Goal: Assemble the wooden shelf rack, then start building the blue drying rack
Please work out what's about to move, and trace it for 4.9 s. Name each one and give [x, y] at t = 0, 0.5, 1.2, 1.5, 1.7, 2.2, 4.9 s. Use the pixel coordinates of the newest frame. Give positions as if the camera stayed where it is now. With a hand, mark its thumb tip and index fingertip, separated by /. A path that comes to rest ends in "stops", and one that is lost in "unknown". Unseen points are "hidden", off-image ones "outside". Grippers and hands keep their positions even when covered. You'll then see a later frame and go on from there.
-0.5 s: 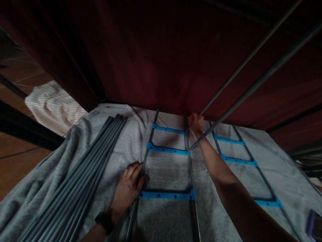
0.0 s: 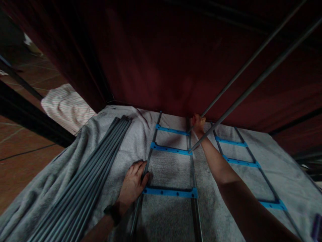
gray rack side frame with blue crossbars: [171, 176] [170, 177] [168, 176] [166, 176] [158, 175] [105, 189] [92, 172]
gray metal rod: [235, 78] [235, 78] [239, 89] [253, 90] [273, 105] [215, 181] [223, 174]
gray metal rod: [254, 86] [254, 86] [245, 106] [258, 110] [286, 130] outside [198, 182]
left hand: [147, 173]/[148, 163] [147, 174]/[148, 163] [147, 173]/[147, 162] [146, 174]/[147, 165] [138, 171]/[137, 160] [84, 190]/[92, 152] unknown

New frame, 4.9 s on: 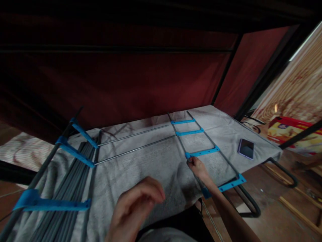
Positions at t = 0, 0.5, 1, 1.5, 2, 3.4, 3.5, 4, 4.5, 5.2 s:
gray rack side frame with blue crossbars: [200, 150] [196, 154] [195, 156] [210, 151] [214, 158] [216, 178] [217, 177] [218, 180] [222, 177] [237, 190]
gray metal rod: [136, 149] [136, 149] [133, 149] [135, 150] [139, 159] [139, 168] [139, 168] [137, 170] [139, 170] [142, 169]
left hand: [152, 197]/[156, 202] [147, 165]/[150, 162] [143, 151]/[145, 145] [143, 149]/[147, 148] [145, 162]/[153, 159] [183, 156]/[185, 146] [191, 152]/[192, 145] [194, 152]/[194, 151] unknown
right hand: [190, 163]/[188, 162] [203, 157]/[202, 154] [210, 151]/[212, 154] [225, 142]/[226, 141] [228, 144]/[229, 145] [230, 174]/[226, 163] [236, 186]/[231, 165] [213, 214]/[205, 193] [190, 146]/[191, 147] [199, 150]/[199, 154]

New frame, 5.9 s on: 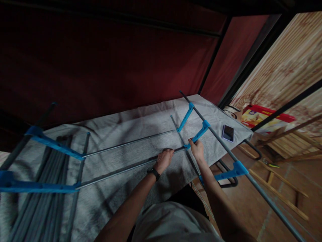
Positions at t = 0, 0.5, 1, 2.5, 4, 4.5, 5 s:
left hand: [173, 154]/[175, 153] [172, 155]/[175, 154] [170, 152]/[172, 150] [147, 143]/[152, 139] stops
right hand: [190, 139]/[189, 142] [188, 147]/[186, 148] [187, 147]/[186, 148] [186, 143]/[185, 144] [175, 136]/[176, 134] stops

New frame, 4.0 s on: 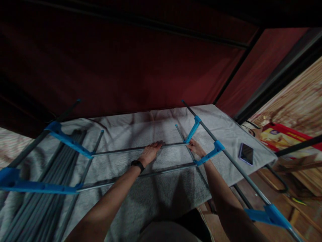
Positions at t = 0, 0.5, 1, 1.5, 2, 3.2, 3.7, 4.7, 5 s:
gray rack side frame with blue crossbars: [43, 188] [43, 188] [43, 188] [43, 188] [43, 188] hidden [33, 208] [40, 206] [41, 204]
gray rack side frame with blue crossbars: [241, 198] [245, 196] [244, 195] [243, 192] [225, 186] [233, 209] [243, 212] [210, 194] [210, 194]
gray metal rod: [140, 176] [140, 176] [140, 176] [140, 176] [140, 176] [147, 175] [145, 183] stops
right hand: [187, 146]/[187, 145] [187, 144]/[189, 145] [187, 144]/[189, 145] [187, 144]/[189, 145] [187, 144]/[187, 144] [202, 162]/[203, 160] [198, 163]/[198, 159] [192, 175]/[191, 171] [172, 164]/[167, 158]

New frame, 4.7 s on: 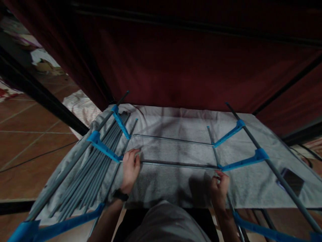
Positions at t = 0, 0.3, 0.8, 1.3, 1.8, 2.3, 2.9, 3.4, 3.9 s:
gray metal rod: [172, 139] [172, 139] [172, 140] [173, 142] [174, 141] [173, 141] [173, 141] [173, 140] [169, 129]
left hand: [137, 156]/[139, 152] [130, 143]/[126, 140] [129, 141]/[129, 140] [132, 141]/[132, 141] [132, 141]/[131, 141] [132, 141]/[131, 141] [132, 141]/[131, 141] [132, 140]/[132, 141] [134, 140]/[131, 138]
right hand: [211, 175]/[212, 172] [194, 158]/[190, 152] [177, 144]/[173, 142] [178, 145]/[175, 143] [178, 145]/[175, 143] [173, 144]/[173, 144] [173, 144]/[173, 145] [172, 143]/[172, 146] [201, 164]/[197, 160]

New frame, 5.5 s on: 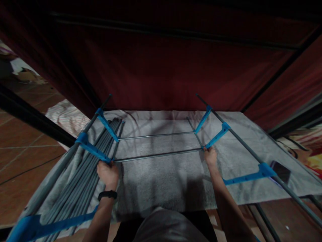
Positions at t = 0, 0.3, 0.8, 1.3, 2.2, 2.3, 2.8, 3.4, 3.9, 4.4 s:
gray rack side frame with blue crossbars: [96, 152] [98, 148] [99, 150] [96, 157] [90, 178] stops
gray rack side frame with blue crossbars: [239, 168] [238, 166] [236, 168] [238, 172] [234, 176] [234, 178] [230, 187] stops
gray metal rod: [157, 135] [157, 135] [157, 135] [157, 135] [157, 135] [157, 135] [157, 135] [161, 150] stops
gray metal rod: [159, 155] [160, 152] [164, 155] [164, 162] [166, 175] [167, 175] [164, 176] stops
left hand: [112, 162]/[110, 162] [114, 160]/[112, 159] [115, 162]/[114, 161] [113, 169]/[112, 168] [109, 185]/[108, 186] [109, 185]/[108, 187] [118, 184]/[114, 183] [120, 150]/[116, 148] [119, 151]/[119, 151] [119, 152]/[119, 152]
right hand: [205, 148]/[205, 148] [206, 148]/[205, 147] [209, 151]/[210, 151] [214, 157]/[214, 158] [219, 171]/[219, 174] [218, 171]/[219, 174] [212, 174]/[213, 168] [188, 148]/[184, 147] [182, 150]/[180, 149] [182, 150]/[180, 149]

